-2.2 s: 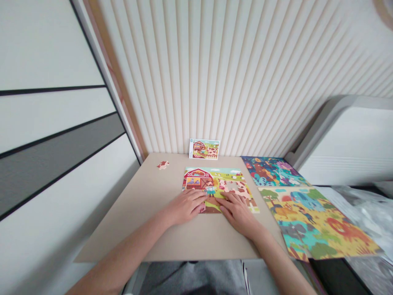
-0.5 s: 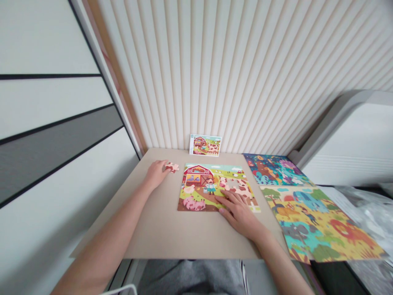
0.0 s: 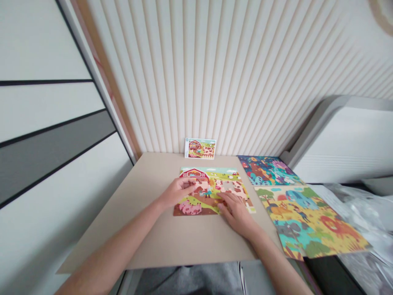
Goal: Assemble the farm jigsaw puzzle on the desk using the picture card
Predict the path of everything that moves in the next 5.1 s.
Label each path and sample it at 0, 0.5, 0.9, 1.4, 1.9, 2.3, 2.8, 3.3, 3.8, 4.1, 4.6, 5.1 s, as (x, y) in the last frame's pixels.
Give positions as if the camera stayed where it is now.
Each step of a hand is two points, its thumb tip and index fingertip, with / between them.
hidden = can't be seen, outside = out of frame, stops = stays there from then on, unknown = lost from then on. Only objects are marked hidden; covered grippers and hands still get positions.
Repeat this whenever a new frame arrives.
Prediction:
small jigsaw piece: (193, 182) (213, 197) (231, 187) (229, 187) (229, 187) (228, 187) (228, 187) (229, 186) (230, 187) (229, 185) (229, 185) hidden
left hand: (197, 187)/(197, 186) (207, 197)/(208, 195) (197, 194)/(197, 197) stops
right hand: (221, 205)/(216, 197) (225, 197)/(224, 203) (235, 183)/(236, 190) (235, 184)/(236, 189) (234, 184)/(238, 191) (233, 184)/(236, 189) (234, 186)/(234, 185) (234, 185)/(235, 183) (233, 182)/(234, 178) (230, 181)/(233, 180) (229, 183)/(231, 180) (229, 187)/(228, 193)

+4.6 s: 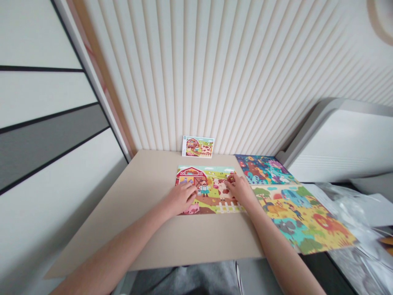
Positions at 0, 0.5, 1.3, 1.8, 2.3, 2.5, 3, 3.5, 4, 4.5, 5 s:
left hand: (195, 194)/(197, 195) (193, 192)/(195, 193) (198, 206)/(202, 187) stops
right hand: (227, 182)/(228, 179) (226, 186)/(225, 192) (222, 190)/(223, 181) (257, 204)/(254, 193) (267, 204)/(270, 194) (269, 203)/(270, 195) (276, 242)/(271, 229) (283, 257)/(278, 240) (303, 253)/(297, 241) (289, 256)/(282, 244) (288, 253)/(281, 239)

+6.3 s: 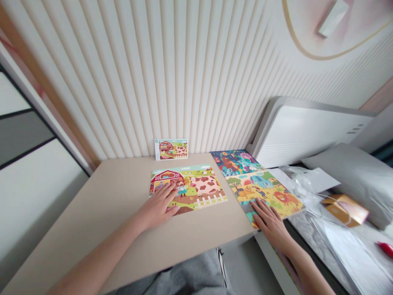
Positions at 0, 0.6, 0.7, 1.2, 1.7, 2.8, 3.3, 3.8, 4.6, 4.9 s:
farm jigsaw puzzle: (187, 188) (190, 182) (191, 180) (193, 174) (193, 175) (192, 173) stops
left hand: (177, 207)/(180, 189) (182, 199)/(183, 183) (183, 195)/(184, 180) (186, 188)/(187, 175) (180, 184)/(181, 181) (175, 183)/(178, 177) (176, 181)/(178, 176) (175, 180)/(177, 177) stops
right hand: (255, 217)/(251, 203) (247, 214)/(243, 199) (237, 209)/(233, 195) (224, 188)/(219, 180) stops

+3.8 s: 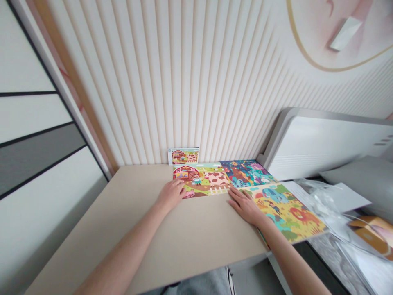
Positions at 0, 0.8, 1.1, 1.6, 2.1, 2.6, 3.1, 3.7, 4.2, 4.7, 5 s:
stack of picture cards: (184, 157) (184, 157) (184, 157) (184, 157) (184, 157) (184, 157) (184, 157) (184, 157) (184, 157) (184, 157) (186, 169)
left hand: (185, 188)/(187, 186) (184, 189)/(187, 188) (184, 188)/(187, 188) (185, 189)/(187, 186) (184, 190)/(187, 186) (187, 192)/(188, 194) (184, 190)/(187, 190) (188, 195)/(188, 189) (188, 194)/(188, 190) (167, 180)/(170, 174) (169, 179)/(172, 172)
right hand: (231, 202)/(227, 191) (232, 201)/(229, 194) (232, 201)/(228, 193) (231, 202)/(228, 192) (232, 202)/(228, 192) (232, 201)/(228, 192) (243, 195)/(241, 191) (240, 195)/(238, 190) stops

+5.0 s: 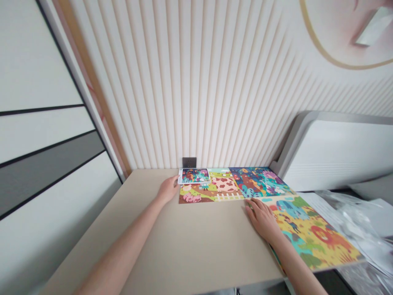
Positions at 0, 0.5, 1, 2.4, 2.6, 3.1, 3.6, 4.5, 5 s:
stack of picture cards: (194, 175) (196, 175) (199, 175) (192, 204) (187, 200) (166, 184) (166, 184) (158, 181) (161, 179)
left hand: (177, 185)/(180, 177) (181, 183)/(185, 177) (185, 182)/(189, 179) (176, 223)/(186, 208) (173, 213)/(180, 202) (155, 194)/(159, 186) (161, 193)/(164, 184) (157, 172)/(161, 169) (164, 192)/(167, 184)

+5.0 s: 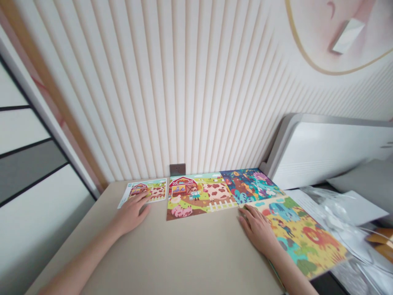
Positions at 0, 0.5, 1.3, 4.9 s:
left hand: (149, 207)/(153, 197) (151, 219)/(156, 212) (154, 293)/(164, 272) unknown
right hand: (242, 218)/(240, 210) (244, 225)/(240, 214) (215, 275)/(207, 264) (294, 208)/(290, 202)

